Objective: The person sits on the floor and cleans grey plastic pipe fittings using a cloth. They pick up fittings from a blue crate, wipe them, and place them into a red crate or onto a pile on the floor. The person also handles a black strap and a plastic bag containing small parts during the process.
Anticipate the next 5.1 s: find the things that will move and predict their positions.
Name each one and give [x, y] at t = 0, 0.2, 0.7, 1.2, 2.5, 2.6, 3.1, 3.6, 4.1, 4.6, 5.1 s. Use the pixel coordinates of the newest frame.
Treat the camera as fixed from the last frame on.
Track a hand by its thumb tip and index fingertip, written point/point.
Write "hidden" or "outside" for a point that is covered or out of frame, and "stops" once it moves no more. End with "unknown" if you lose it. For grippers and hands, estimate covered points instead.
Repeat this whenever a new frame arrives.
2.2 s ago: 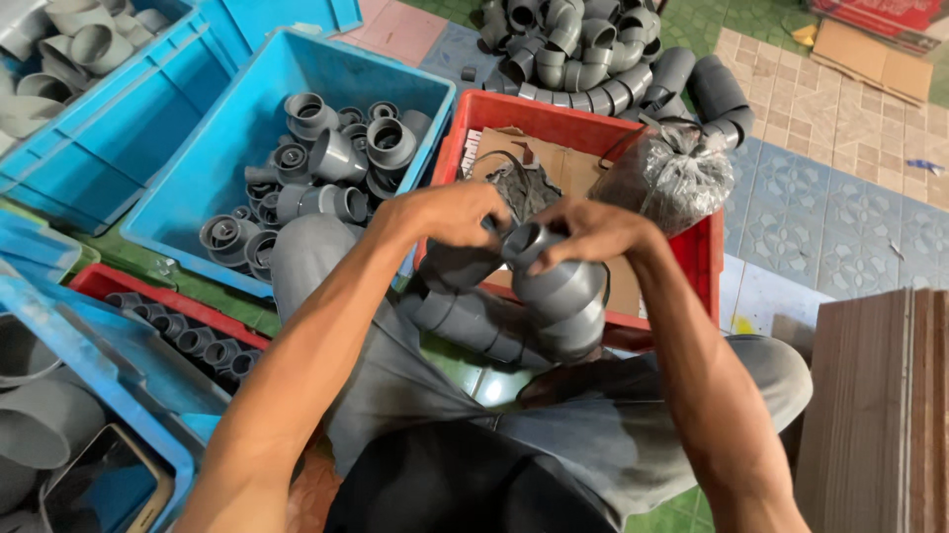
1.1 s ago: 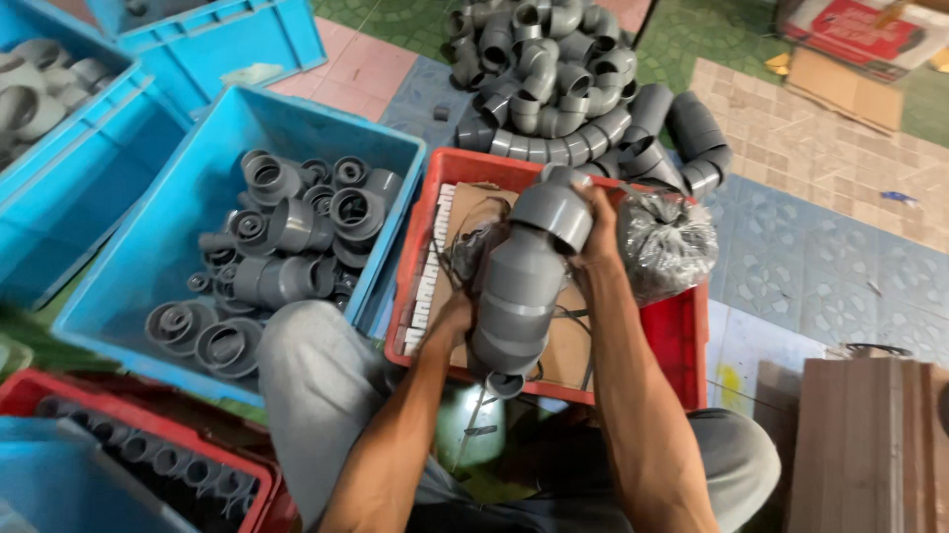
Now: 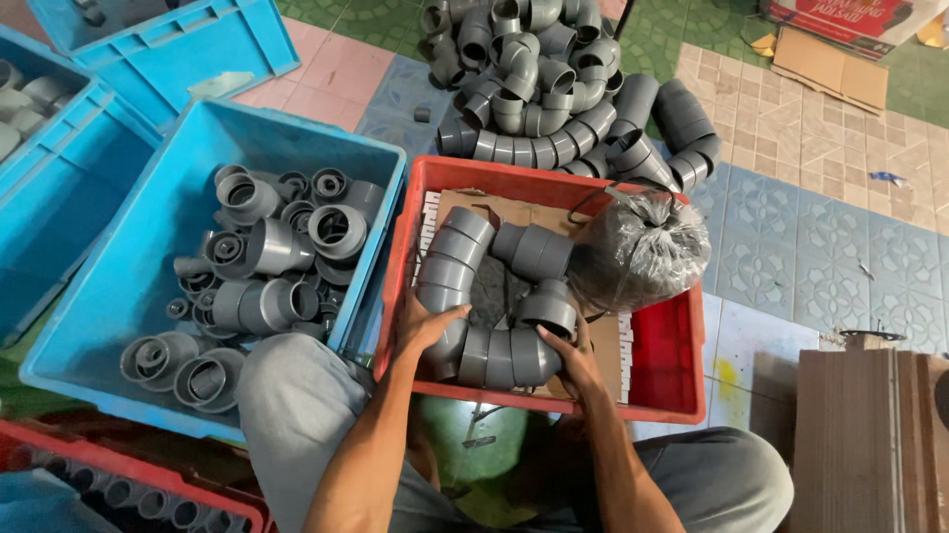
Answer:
strung bundle of grey pipe fittings: [497, 296] [496, 299] [497, 281] [485, 156] [447, 94] [444, 94] [425, 96] [395, 90] stops
flat plastic bag of small parts: [497, 289] [497, 289] [493, 278] hidden [465, 150] [465, 150] [465, 150] [467, 150] [488, 119] [511, 199] [491, 244]
left hand: [469, 309]/[419, 287] [470, 304]/[426, 283] [460, 280]/[415, 261] [448, 145]/[403, 152] [405, 80]/[386, 124] [403, 85]/[382, 127] [424, 107]/[422, 139] [459, 146]/[446, 166] [486, 142]/[481, 132] [495, 216]/[499, 206] [457, 316]/[461, 313]
right hand: [536, 324]/[566, 306] [546, 324]/[566, 300] [558, 304]/[577, 275] [550, 173]/[568, 152] [489, 57]/[506, 77] [488, 57]/[505, 78] [453, 87]/[477, 89] [466, 168]/[478, 174] [486, 117]/[501, 130] [528, 195]/[524, 198] [471, 276]/[482, 280]

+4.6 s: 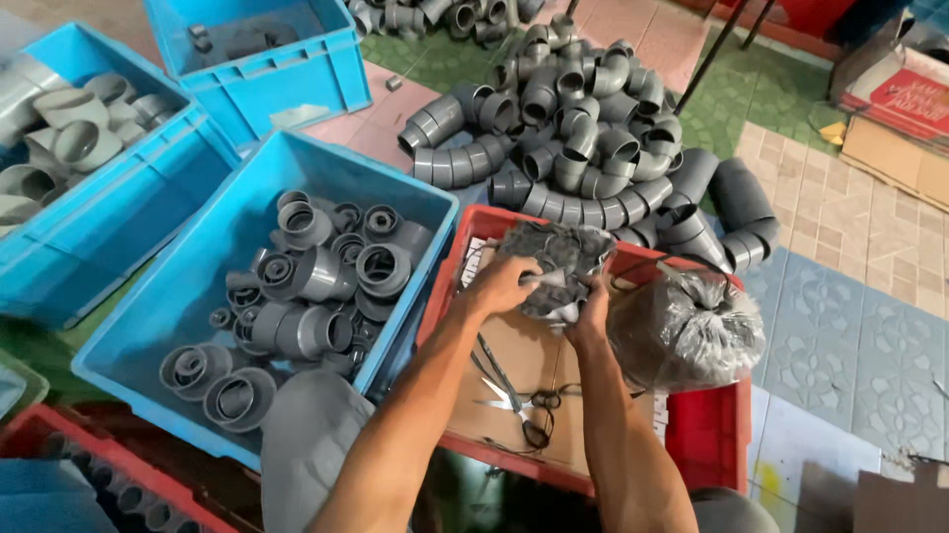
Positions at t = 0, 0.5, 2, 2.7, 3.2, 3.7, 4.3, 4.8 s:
flat plastic bag of small parts: [556, 266] [542, 301] stops
grey pipe reducer: hidden hidden hidden hidden [317, 329] [320, 342] [304, 350] [425, 342]
grey pipe reducer: hidden [316, 340] [316, 354] [316, 295] [268, 269] stops
left hand: [537, 281]/[543, 271] [485, 379]/[489, 375] [339, 361]/[304, 348] [349, 390]/[336, 362] [353, 367]/[343, 356] [346, 364]/[279, 349] [340, 365]/[298, 358] [445, 378]/[401, 341]
right hand: [573, 264]/[569, 267] [504, 335]/[514, 339] [307, 352]/[330, 325] [339, 280]/[355, 292] [316, 343]/[346, 315] [316, 328]/[340, 310] [311, 310]/[317, 328] [446, 318]/[449, 327]

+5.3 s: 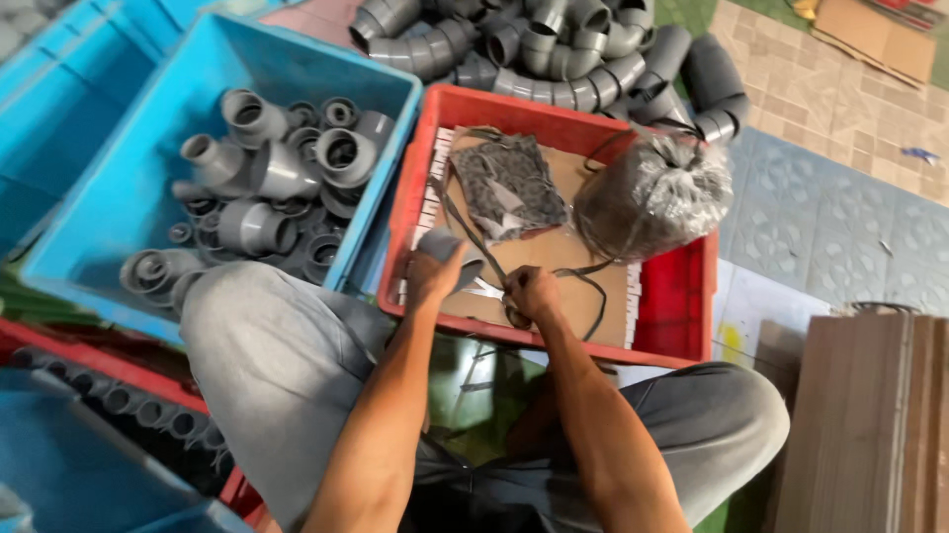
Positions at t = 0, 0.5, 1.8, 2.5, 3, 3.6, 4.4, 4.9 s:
grey pipe reducer: [448, 259] [446, 261] [452, 260] [465, 258] stops
black strap: [504, 278] [507, 277] [536, 287] [547, 291] [547, 282] [532, 279] [519, 279] [515, 273]
left hand: [469, 242]/[426, 257] [463, 240]/[414, 260] [464, 237]/[418, 257] [460, 242]/[449, 235] [456, 290]/[462, 224] [471, 290]/[458, 227] stops
right hand: [511, 283]/[510, 278] [520, 290]/[518, 289] [554, 293]/[556, 295] [559, 308]/[568, 294] [565, 276]/[571, 275] [534, 284]/[534, 284] [525, 289]/[528, 283] [503, 288]/[507, 263]

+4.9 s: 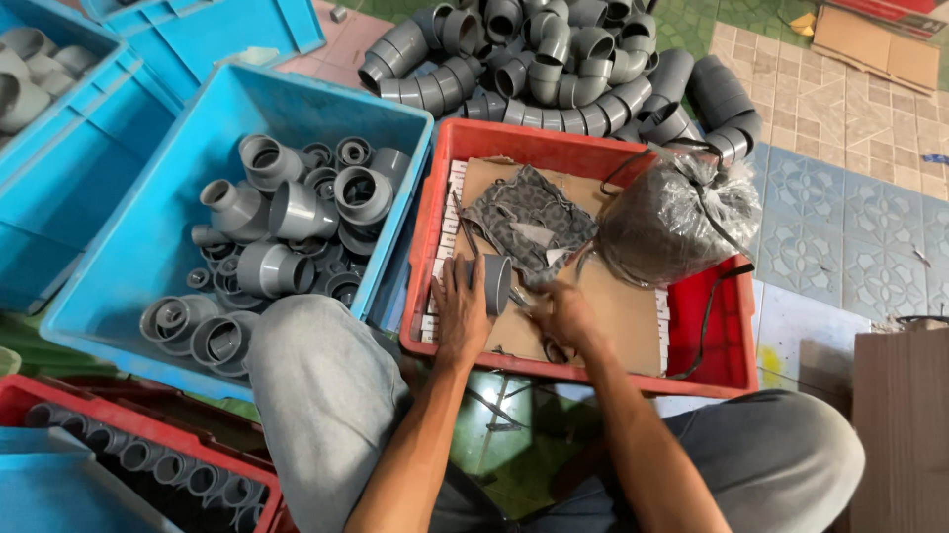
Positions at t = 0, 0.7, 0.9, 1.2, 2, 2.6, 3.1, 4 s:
grey pipe reducer: [486, 283] [487, 284] [486, 282] [485, 280] [507, 295] [505, 297] [507, 291] [529, 351]
black strap: [537, 301] [536, 308] [552, 320] [582, 313] [568, 316] [561, 316] [551, 317] [495, 289]
left hand: [490, 321]/[479, 256] [489, 321]/[478, 258] [479, 314]/[475, 255] [475, 311]/[475, 252] [483, 321]/[487, 274] [470, 324]/[470, 273] [462, 320]/[461, 300] [450, 287]/[445, 285]
right hand: [525, 316]/[528, 290] [540, 326]/[536, 315] [566, 329]/[563, 322] [600, 321]/[590, 312] [589, 321]/[584, 313] [578, 339]/[577, 330] [562, 318]/[557, 309] [556, 353]/[522, 327]

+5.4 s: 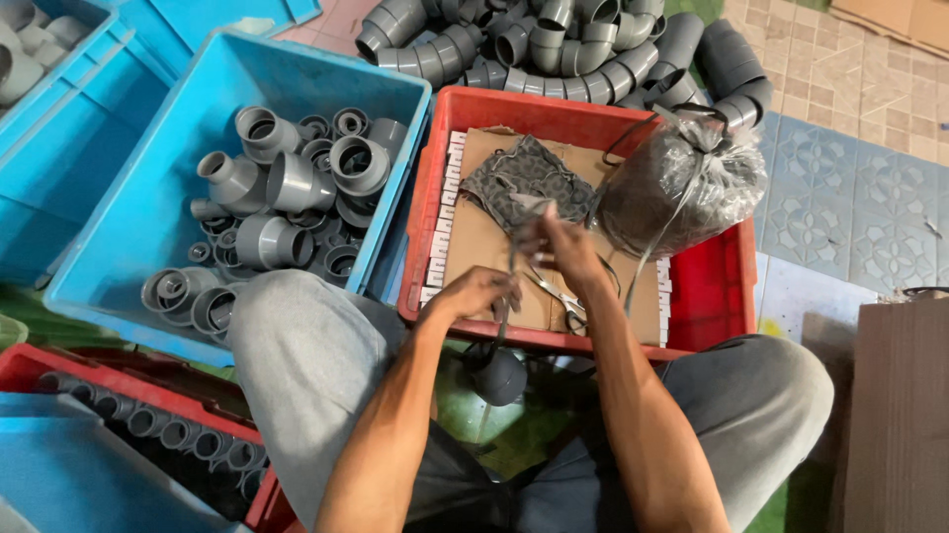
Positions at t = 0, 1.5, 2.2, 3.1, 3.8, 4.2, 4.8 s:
grey pipe reducer: [500, 376] [534, 373] stops
grey pipe reducer: [357, 164] [357, 164] [357, 164] [357, 164] [357, 164] [359, 169] [357, 141]
black strap: [512, 274] [480, 247] [478, 278] [472, 268] [553, 242] stops
left hand: [514, 284]/[521, 297] [494, 240]/[507, 255] [464, 221]/[489, 238] [504, 248]/[501, 265] [396, 207]/[394, 203] [364, 191]/[327, 167] [370, 134]/[325, 133]
right hand: [549, 201]/[527, 225] [503, 286]/[513, 274] [499, 315]/[500, 312] [506, 298]/[500, 300] [437, 237]/[449, 206] [373, 202]/[383, 147] [362, 163]/[367, 148]

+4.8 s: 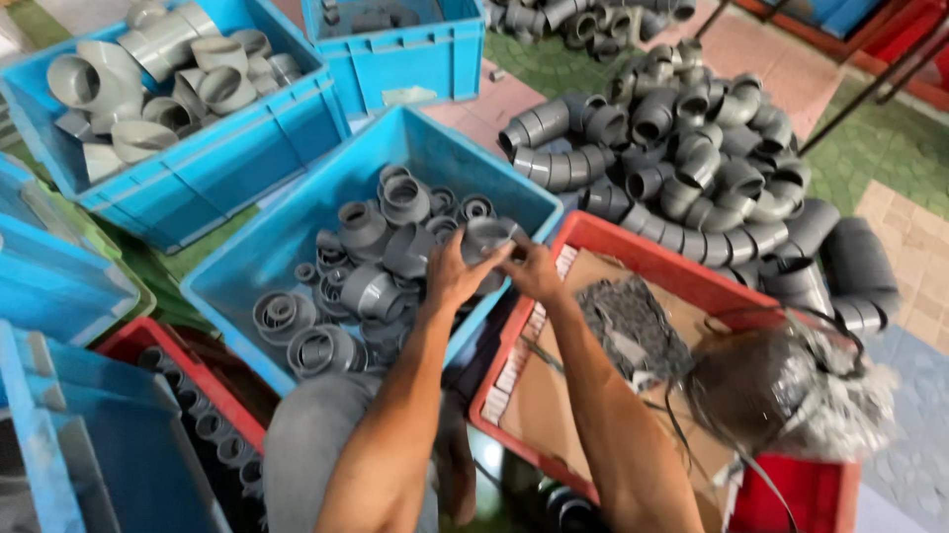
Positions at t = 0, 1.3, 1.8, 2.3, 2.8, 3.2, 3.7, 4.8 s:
flat plastic bag of small parts: [633, 329] [633, 329] [633, 329] [633, 329] [623, 335] [626, 333] [612, 370] [607, 369]
grey pipe reducer: [488, 243] [553, 384] [567, 385] [566, 376] [578, 384] [568, 378] [578, 385] [560, 373]
black strap: [652, 403] [624, 455] [628, 464] [728, 426] [746, 513] stops
left hand: [507, 249]/[463, 227] [576, 369]/[526, 385] [579, 380]/[532, 359] [584, 379]/[562, 354] [598, 411]/[558, 367] [585, 389]/[538, 365] [606, 415]/[557, 371] [560, 383]/[542, 359]
right hand: [483, 260]/[491, 247] [587, 418]/[598, 401] [621, 445]/[619, 441] [668, 384]/[668, 392] [611, 390]/[634, 373] [601, 387]/[644, 355] [625, 395]/[626, 400] [595, 399]/[596, 395]

